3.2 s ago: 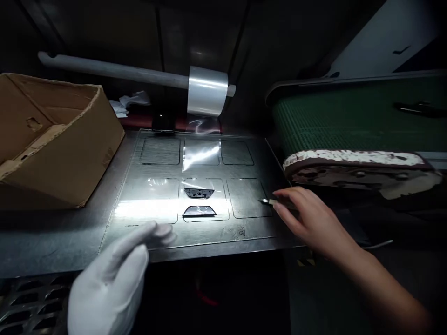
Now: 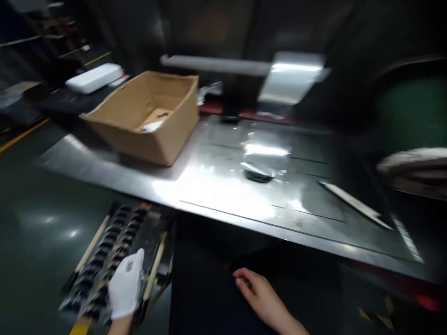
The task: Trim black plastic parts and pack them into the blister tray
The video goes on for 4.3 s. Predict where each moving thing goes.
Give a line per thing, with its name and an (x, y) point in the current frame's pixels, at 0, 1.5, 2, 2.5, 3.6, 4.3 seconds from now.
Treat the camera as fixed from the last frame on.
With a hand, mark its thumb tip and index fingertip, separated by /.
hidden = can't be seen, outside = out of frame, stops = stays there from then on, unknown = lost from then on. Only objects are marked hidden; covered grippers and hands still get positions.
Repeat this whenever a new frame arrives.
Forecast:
black plastic part: (257, 175) hidden hidden hidden (272, 201) (272, 201)
black plastic part: hidden hidden hidden (417, 290) (311, 325) outside
clear protective film strip: (265, 152) hidden hidden (257, 158) stops
right hand: (237, 276)/(233, 277) outside unknown

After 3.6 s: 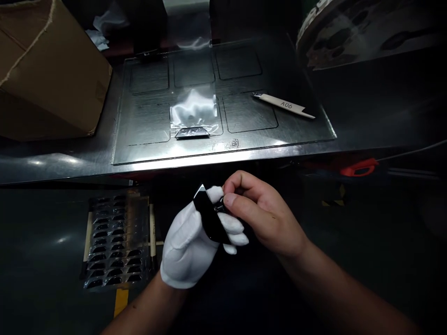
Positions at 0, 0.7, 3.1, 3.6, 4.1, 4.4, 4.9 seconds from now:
black plastic part: (211, 216) (216, 226) hidden (185, 228) (198, 228) (197, 231) (201, 235)
white utility knife: (284, 105) (284, 105) (274, 104) (202, 213) (209, 221) (208, 225) (213, 230)
left hand: (197, 210)/(217, 192) (206, 227)/(227, 204) unknown
right hand: (222, 196)/(228, 202) (230, 212)/(228, 216) (294, 98)/(282, 100) (209, 222)/(197, 223) (218, 229)/(214, 230) (218, 233)/(212, 232) (222, 238)/(214, 235)

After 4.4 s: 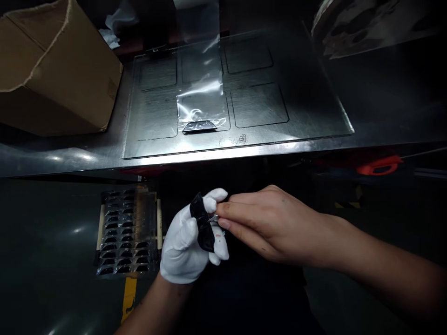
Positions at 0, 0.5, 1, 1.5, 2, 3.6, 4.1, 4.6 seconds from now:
black plastic part: (203, 222) (206, 227) (200, 223) (202, 226) (208, 225) (189, 207) (188, 208) (186, 210)
white utility knife: (214, 219) (219, 225) (213, 233) (211, 200) (213, 197) hidden (218, 211) (219, 213)
left hand: (192, 215)/(216, 202) (197, 218)/(219, 207) (190, 216)/(211, 204) (197, 219)/(217, 204) (209, 219)/(223, 206) (185, 205)/(191, 193) (185, 206)/(190, 194) (184, 210)/(186, 196)
right hand: (223, 226)/(217, 226) (227, 231)/(219, 229) (221, 238)/(210, 231) (230, 205)/(208, 190) (228, 200)/(216, 191) unknown

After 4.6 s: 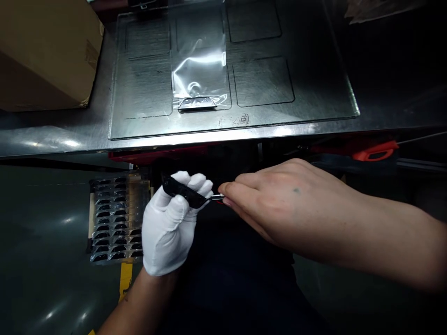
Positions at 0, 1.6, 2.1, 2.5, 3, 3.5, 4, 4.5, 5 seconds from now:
black plastic part: (184, 192) (218, 182) (217, 179) (216, 176) (224, 177) (195, 163) (197, 91) stops
white utility knife: (218, 197) (321, 83) (321, 83) (321, 83) (321, 83) (321, 83) (321, 83) (311, 75) (213, 83)
left hand: (182, 192)/(184, 177) (217, 173)/(218, 174) (216, 171)/(218, 171) (214, 169)/(216, 169) (222, 175)/(224, 161) (198, 157)/(197, 140) (147, 123)/(163, 112) (166, 64)/(168, 50) (181, 88)/(183, 82)

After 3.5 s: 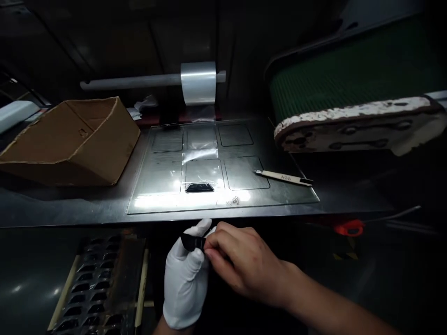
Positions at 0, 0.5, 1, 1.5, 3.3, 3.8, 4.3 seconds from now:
black plastic part: (196, 242) (198, 173) stops
white utility knife: (284, 177) (284, 177) (275, 173) (209, 171) hidden (275, 172) (275, 172)
left hand: (198, 246)/(198, 229) (162, 213)/(174, 202) (180, 172)/(181, 162) (187, 178)/(189, 172) (107, 300)/(109, 305) unknown
right hand: (209, 253)/(208, 254) (202, 169)/(208, 171) (280, 177)/(276, 171) (219, 172)/(209, 170) (179, 284)/(183, 276) (189, 286)/(186, 281) (231, 264)/(224, 264)

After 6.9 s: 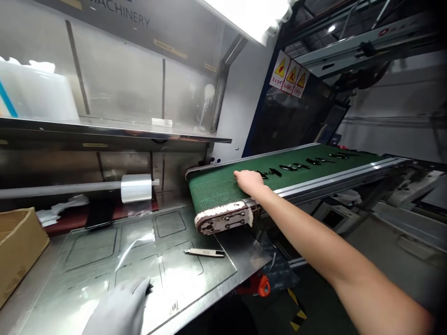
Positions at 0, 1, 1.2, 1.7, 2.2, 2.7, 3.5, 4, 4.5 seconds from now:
black plastic part: (149, 288) (133, 297) stops
white utility knife: (205, 252) (205, 252) (205, 252) (205, 252) (205, 252) (205, 252) (205, 252) (205, 252) (193, 250)
left hand: (147, 296)/(154, 286) outside outside outside outside outside unknown
right hand: (233, 181)/(236, 179) outside outside outside outside outside unknown

